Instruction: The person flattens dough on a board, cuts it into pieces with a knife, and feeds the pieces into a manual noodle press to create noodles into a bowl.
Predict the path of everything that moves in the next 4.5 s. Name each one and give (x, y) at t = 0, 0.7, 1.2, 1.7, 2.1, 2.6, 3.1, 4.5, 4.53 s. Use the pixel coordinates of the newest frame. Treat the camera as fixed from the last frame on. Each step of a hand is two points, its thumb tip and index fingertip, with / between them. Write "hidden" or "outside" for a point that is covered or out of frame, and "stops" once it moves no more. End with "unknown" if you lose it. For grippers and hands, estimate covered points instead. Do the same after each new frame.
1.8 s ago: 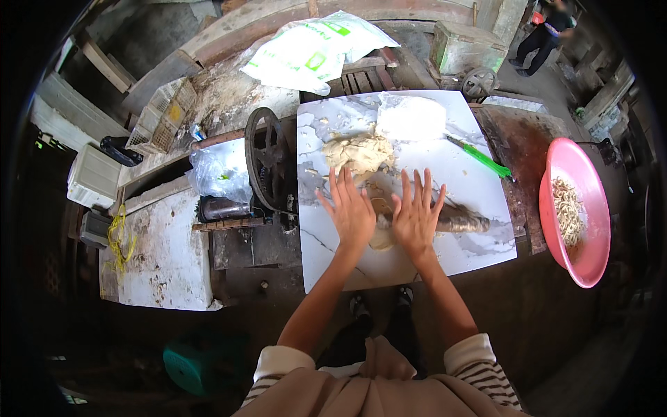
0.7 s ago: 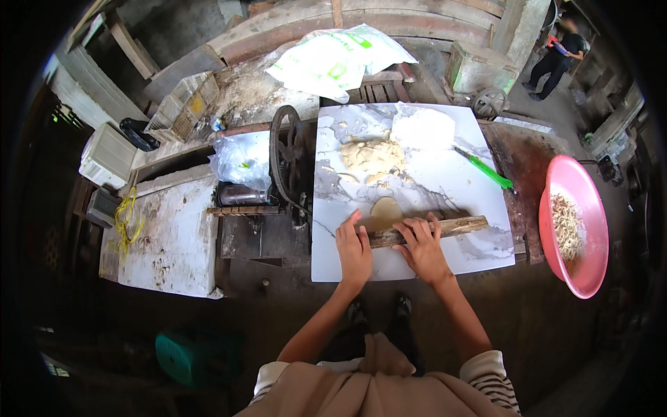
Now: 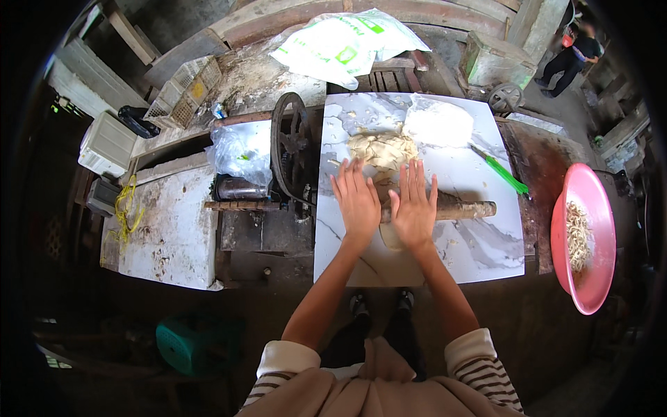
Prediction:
wooden rolling pin: (434, 211) (442, 238) (487, 215) (491, 204) stops
green-handled knife: (499, 170) (499, 170) (499, 170) (499, 170) (493, 167) (461, 190) (439, 208) (477, 203) (477, 205)
left hand: (365, 182)/(357, 163) (401, 237)/(397, 214) (460, 202)/(467, 188) (480, 175)/(486, 160) (482, 171)/(490, 156) (447, 190)/(446, 183) (393, 249)/(387, 221) (393, 236)/(385, 210) (393, 230)/(384, 205)
right hand: (391, 191)/(405, 165) (433, 242)/(437, 219) (468, 218)/(481, 201) (485, 180)/(492, 167) (485, 176)/(490, 162) (460, 199)/(460, 182) (420, 211)/(423, 201) (449, 208)/(451, 200) (448, 207)/(451, 198)

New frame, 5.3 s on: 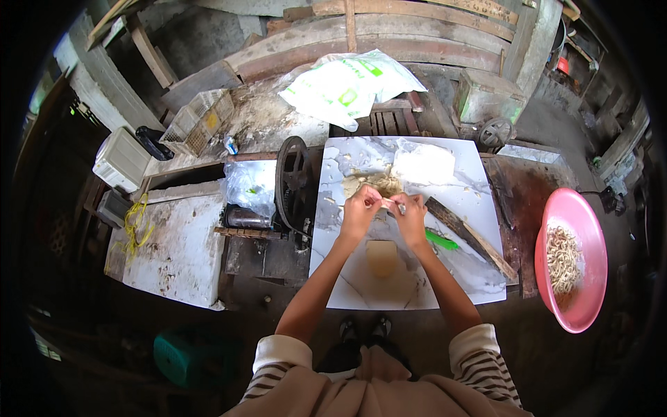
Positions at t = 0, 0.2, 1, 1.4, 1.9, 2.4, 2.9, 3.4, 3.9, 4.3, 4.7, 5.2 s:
green-handled knife: (429, 236) (429, 236) (428, 239) (409, 272) (403, 275) (402, 287) (424, 291) (416, 280) (407, 268) (407, 268) (409, 268) (391, 268)
thin dough trimming: hidden hidden hidden hidden hidden hidden hidden (408, 249) (381, 196) hidden hidden hidden
left hand: (381, 202)/(377, 197) (378, 195)/(367, 188) (389, 246)/(392, 233) (388, 248)/(395, 231) (388, 249)/(395, 235) (387, 251)/(394, 239) (393, 253)/(400, 245) (404, 248)/(406, 240) (378, 196)/(369, 192) (369, 198)/(358, 193) (368, 255)/(362, 232) (371, 266)/(371, 243)
right hand: (386, 208)/(390, 203) (387, 197)/(401, 186) (421, 243)/(426, 235) (405, 280)/(413, 250) (401, 285)/(405, 252) (399, 299)/(405, 266) (419, 297)/(425, 270) (410, 254)/(417, 245) (386, 196)/(394, 190) (391, 205)/(403, 197) (405, 264)/(416, 246) (392, 269)/(398, 238)

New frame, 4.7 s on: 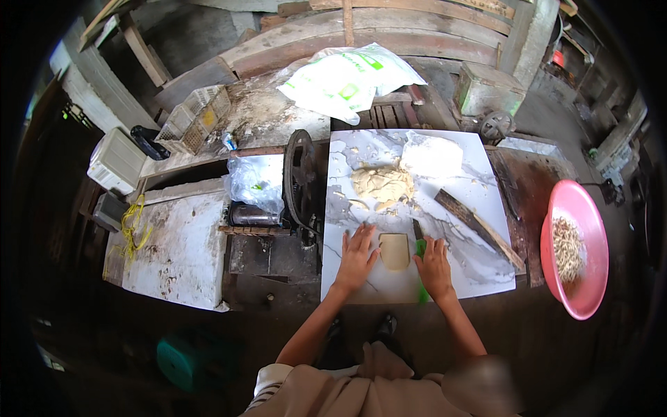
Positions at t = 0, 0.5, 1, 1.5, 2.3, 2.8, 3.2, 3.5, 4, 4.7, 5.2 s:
green-handled knife: (421, 261) (404, 261) (393, 264) (392, 280) (449, 241) (441, 237) (441, 237) (441, 237) (441, 237) (439, 239) (423, 253)
thin dough trimming: hidden hidden hidden hidden (381, 241) (378, 246) (371, 219) (381, 185) hidden hidden hidden
left hand: (379, 249)/(373, 226) (382, 260)/(382, 237) (384, 262)/(385, 237) (381, 260)/(385, 236) (384, 247)/(379, 234) (381, 248)/(379, 241) (373, 218)/(368, 212) (382, 186)/(376, 183) (380, 197)/(375, 188) (415, 283)/(401, 253) (415, 296)/(397, 269)
right hand: (416, 257)/(426, 238) (404, 262)/(410, 231) (392, 264)/(396, 231) (392, 285)/(397, 248) (443, 244)/(441, 218) (404, 234)/(404, 214) (377, 238)/(376, 223) (386, 190)/(389, 186) (409, 197)/(417, 190) (434, 244)/(434, 224) (414, 257)/(418, 250)

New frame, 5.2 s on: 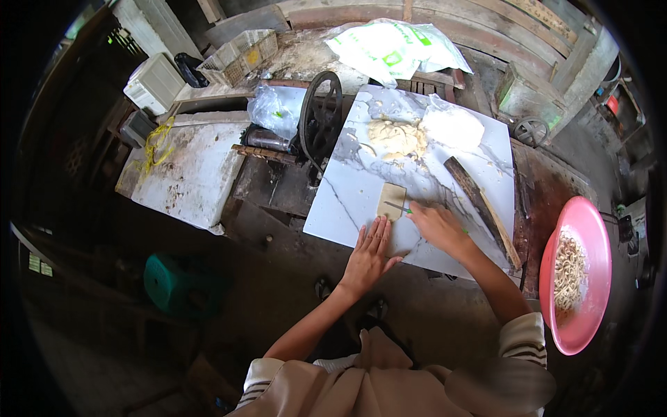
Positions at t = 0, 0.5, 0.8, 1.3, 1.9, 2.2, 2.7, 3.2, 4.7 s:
green-handled knife: (419, 214) (420, 218) (421, 218) (444, 225) (446, 202) stops
thin dough trimming: hidden hidden (386, 217) (386, 217) (383, 214) (399, 187) (406, 142) hidden hidden
right hand: (410, 217)/(416, 211) (402, 219)/(410, 215) (403, 220)/(408, 213) (429, 228)/(435, 223) (431, 202)/(440, 190) (401, 187)/(406, 176) (413, 148)/(428, 142) (410, 186)/(415, 171) (402, 198)/(408, 191)

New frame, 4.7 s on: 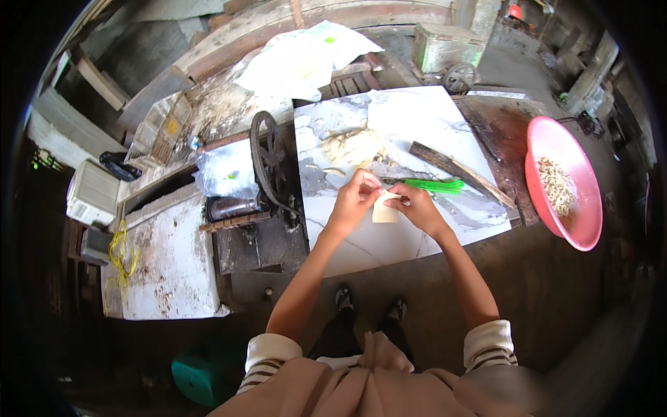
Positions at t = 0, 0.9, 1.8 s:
flattened dough sheet: (386, 207) (572, 233) (599, 136)
left hand: (384, 191)/(378, 179) (569, 234)/(565, 214) (599, 136)/(602, 135)
right hand: (389, 202)/(390, 193) (567, 243)/(565, 235) (594, 144)/(593, 139)

